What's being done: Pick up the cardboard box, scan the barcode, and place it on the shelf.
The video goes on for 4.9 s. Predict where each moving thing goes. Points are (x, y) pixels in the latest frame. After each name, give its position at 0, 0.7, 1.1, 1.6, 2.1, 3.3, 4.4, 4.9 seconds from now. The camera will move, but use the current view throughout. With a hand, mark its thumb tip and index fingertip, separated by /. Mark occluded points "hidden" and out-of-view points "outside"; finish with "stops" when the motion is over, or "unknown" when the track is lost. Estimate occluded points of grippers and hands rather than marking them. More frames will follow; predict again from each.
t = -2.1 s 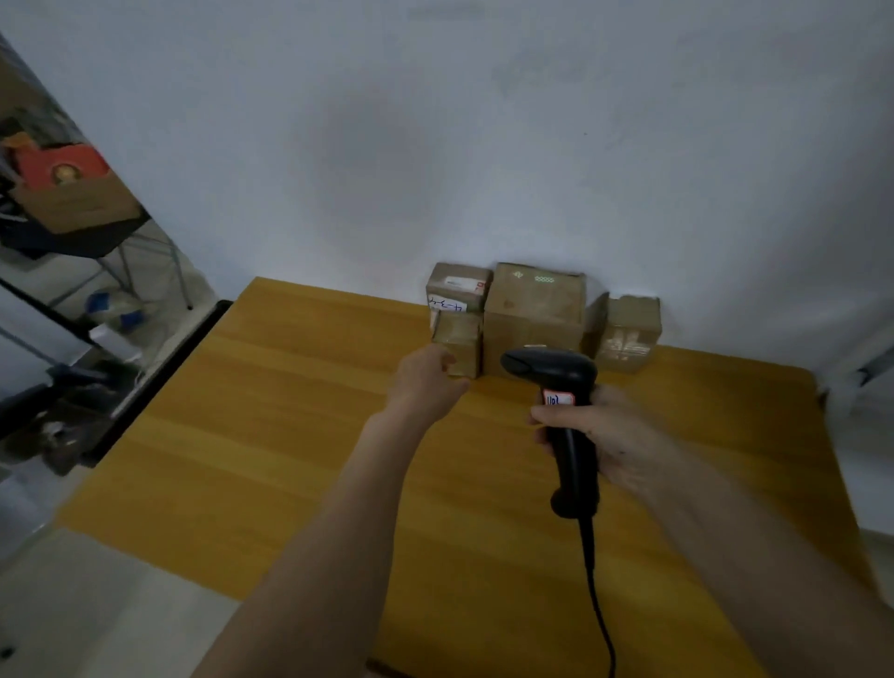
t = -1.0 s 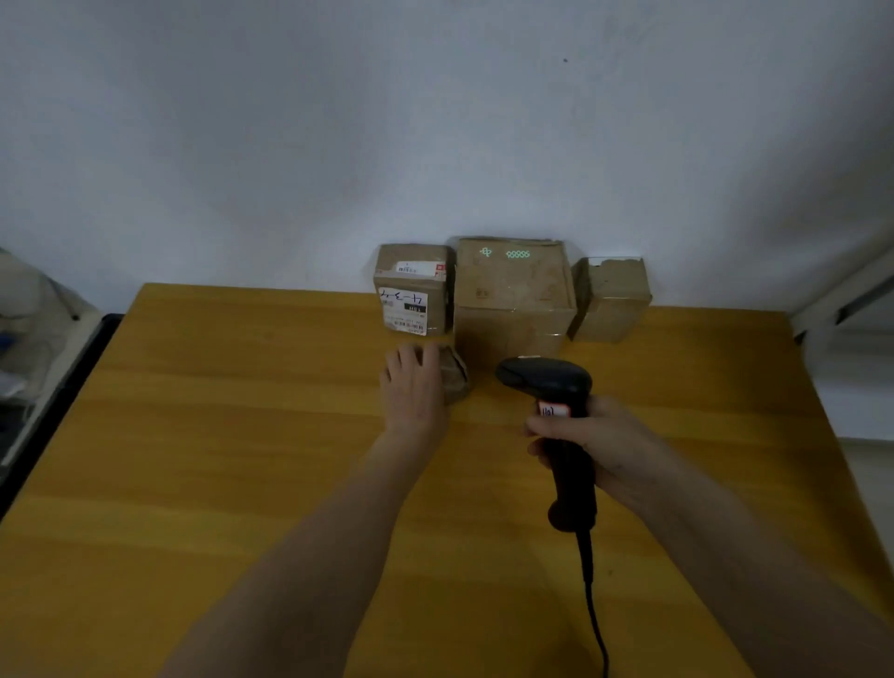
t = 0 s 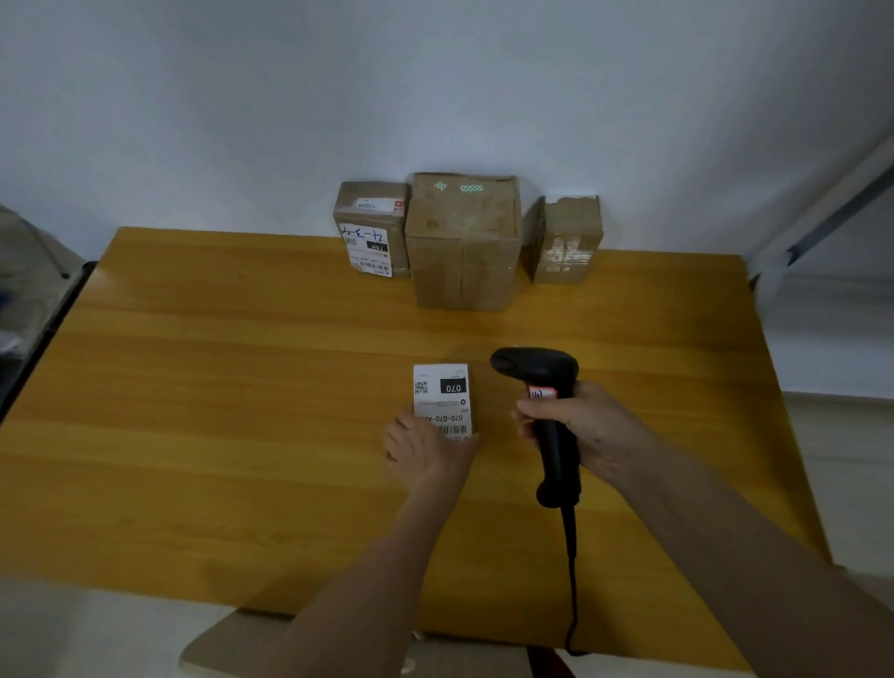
black handheld barcode scanner: (549, 408) (556, 417) (536, 423) (571, 426) (604, 425) (706, 476) hidden hidden
small cardboard box with white 070 label: (443, 401) (484, 432) (484, 431) (482, 406) (476, 311) (572, 347) outside hidden
left hand: (483, 436)/(405, 413) (457, 438)/(417, 410) (498, 444)/(475, 450) (494, 441)/(472, 424) (495, 362)/(457, 324) (580, 402)/(548, 352) outside unknown
right hand: (512, 409)/(513, 403) (521, 419)/(524, 411) (502, 422)/(506, 415) (534, 433)/(535, 422) (560, 441)/(561, 441) (651, 478)/(658, 469) unknown

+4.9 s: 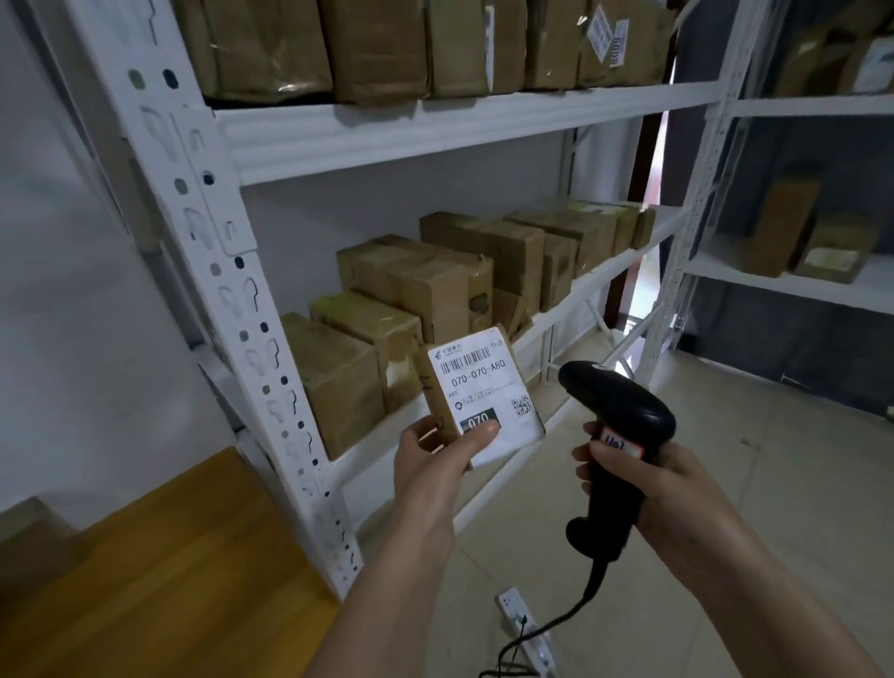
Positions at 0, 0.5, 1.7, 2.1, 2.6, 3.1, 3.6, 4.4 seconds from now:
black handheld barcode scanner: (617, 450) (627, 362) (726, 238) (731, 195) (762, 108) (743, 68) (693, 70) (692, 106)
small cardboard box with white 070 label: (479, 397) (527, 349) (673, 225) (674, 173) (715, 101) (708, 44) (676, 57) (693, 52)
left hand: (495, 427)/(451, 411) (535, 371)/(505, 359) (684, 231)/(677, 238) (679, 181)/(666, 184) (725, 110)/(700, 118) (729, 24)/outside (690, 45)/(668, 27) (675, 80)/(677, 66)
right hand: (592, 458)/(583, 435) (608, 361)/(599, 352) (716, 236)/(703, 238) (723, 194)/(714, 192) (755, 108)/(743, 106) (739, 61)/(730, 60) (692, 61)/(674, 64) (698, 100)/(673, 98)

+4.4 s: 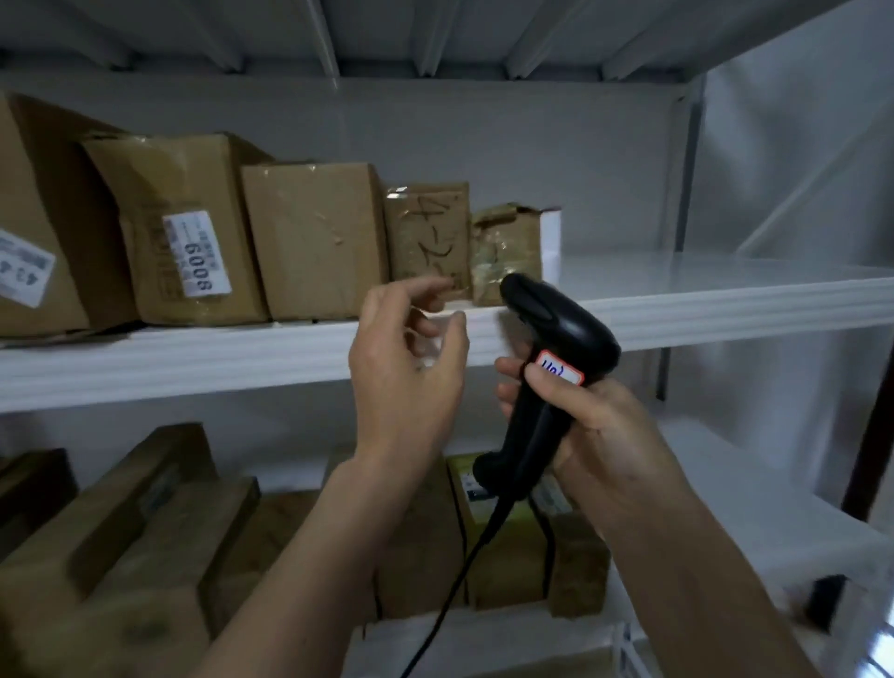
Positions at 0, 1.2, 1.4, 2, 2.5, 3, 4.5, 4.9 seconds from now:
black handheld barcode scanner: (550, 377) outside outside outside outside outside outside outside
left hand: (456, 317)/(449, 286) outside unknown
right hand: (531, 375)/(518, 344) outside unknown

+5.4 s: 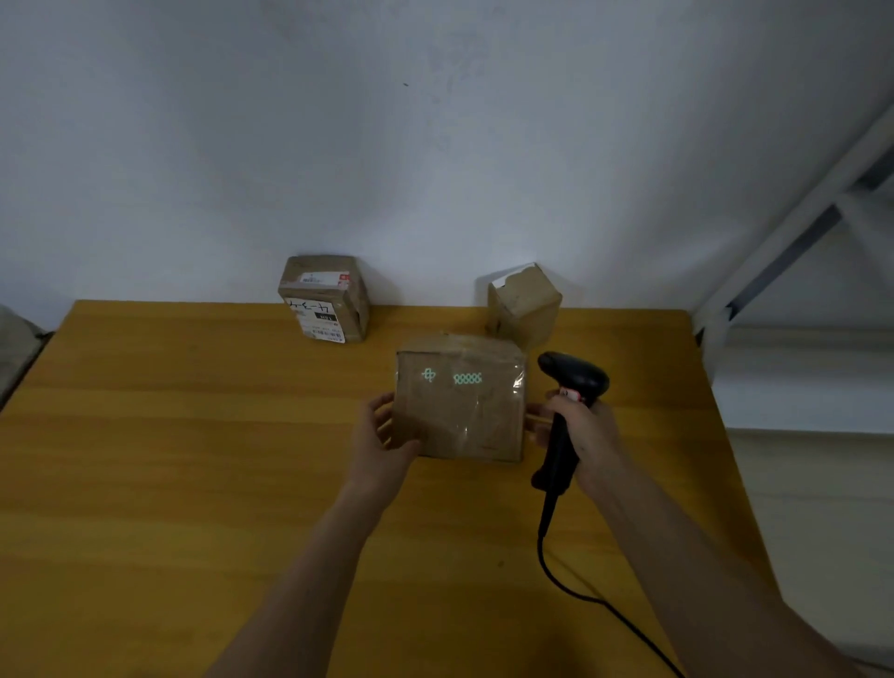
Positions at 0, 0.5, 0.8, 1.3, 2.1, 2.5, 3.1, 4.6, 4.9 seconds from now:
black handheld barcode scanner: (567, 412) (561, 468) (565, 420) (557, 366) (591, 421) (582, 396) (587, 361) (618, 408) (627, 430)
large cardboard box with 220 label marked 3-2-4: (460, 400) (460, 445) (461, 444) (465, 431) (476, 410) (475, 404) (471, 407) (533, 402) (544, 410)
left hand: (415, 441)/(397, 395) (385, 427)/(403, 463) (381, 381)/(391, 416) (384, 336)/(395, 370) (434, 430)/(412, 407) (435, 397)/(413, 399) (390, 328)/(425, 370) (533, 428)/(495, 389) (576, 446)/(495, 391)
right hand: (541, 403)/(542, 400) (537, 459)/(538, 459) (538, 414)/(542, 406) (526, 367)/(534, 350) (560, 412)/(560, 403) (549, 391)/(553, 382) (554, 356)/(556, 351) (586, 399)/(589, 396) (590, 422)/(588, 417)

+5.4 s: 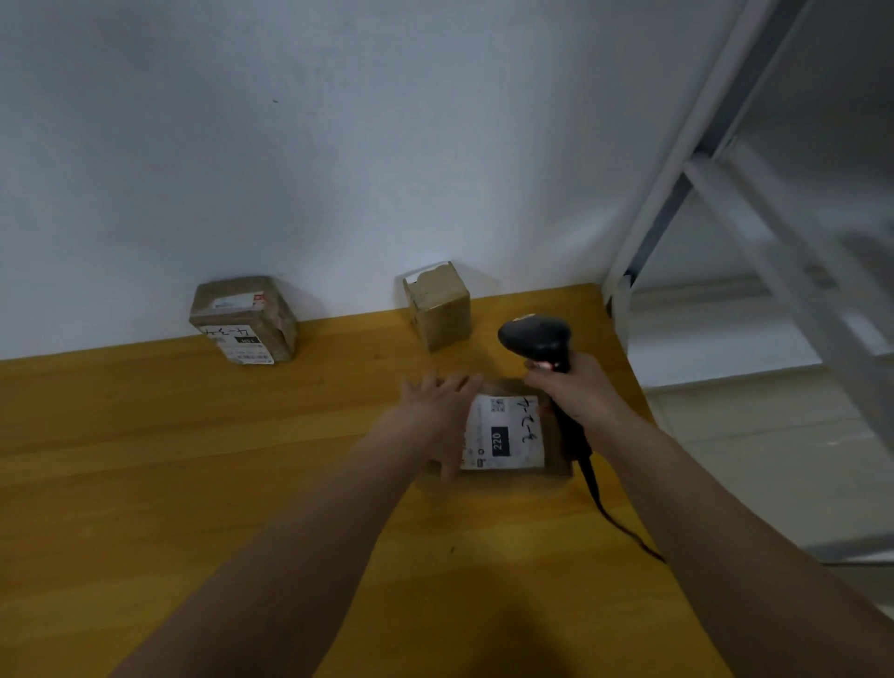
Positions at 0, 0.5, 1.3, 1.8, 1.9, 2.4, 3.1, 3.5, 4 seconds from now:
black handheld barcode scanner: (550, 366) (539, 391) (525, 452) (557, 510) (565, 517) (560, 484) (774, 642) outside hidden
large cardboard box with 220 label marked 3-2-4: (499, 433) (477, 426) (455, 435) (464, 453) (465, 456) (468, 467) (640, 654) outside outside
left hand: (451, 473)/(477, 367) (473, 432)/(456, 425) (471, 494)/(413, 428) (480, 518)/(401, 448) (483, 524)/(418, 453) (481, 543)/(433, 463) outside/(589, 529) outside outside
right hand: (524, 374)/(523, 370) (510, 399)/(509, 394) (490, 459)/(487, 460) (514, 517)/(510, 509) (522, 523)/(518, 510) (529, 478)/(532, 471) (725, 623)/(733, 647) outside unknown

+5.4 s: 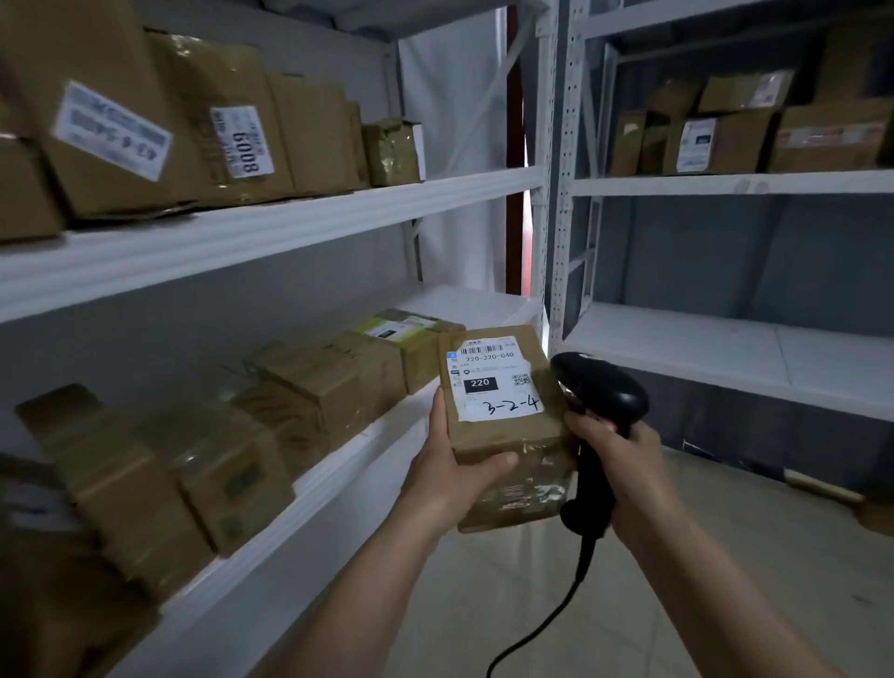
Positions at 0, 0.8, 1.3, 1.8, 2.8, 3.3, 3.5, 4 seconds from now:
black handheld barcode scanner: (598, 426) (585, 289) (522, 276) (483, 280) (313, 478) outside outside hidden
large cardboard box with 220 label marked 3-2-4: (506, 422) (528, 304) (482, 294) (448, 293) hidden hidden hidden hidden
left hand: (521, 457)/(454, 378) (539, 322)/(488, 275) (486, 303)/(453, 274) (452, 301)/(420, 277) (222, 635)/(251, 593) unknown
right hand: (564, 418)/(567, 404) (567, 281)/(566, 280) (508, 273)/(508, 271) (470, 275)/(469, 276) (286, 504)/(281, 503) outside unknown

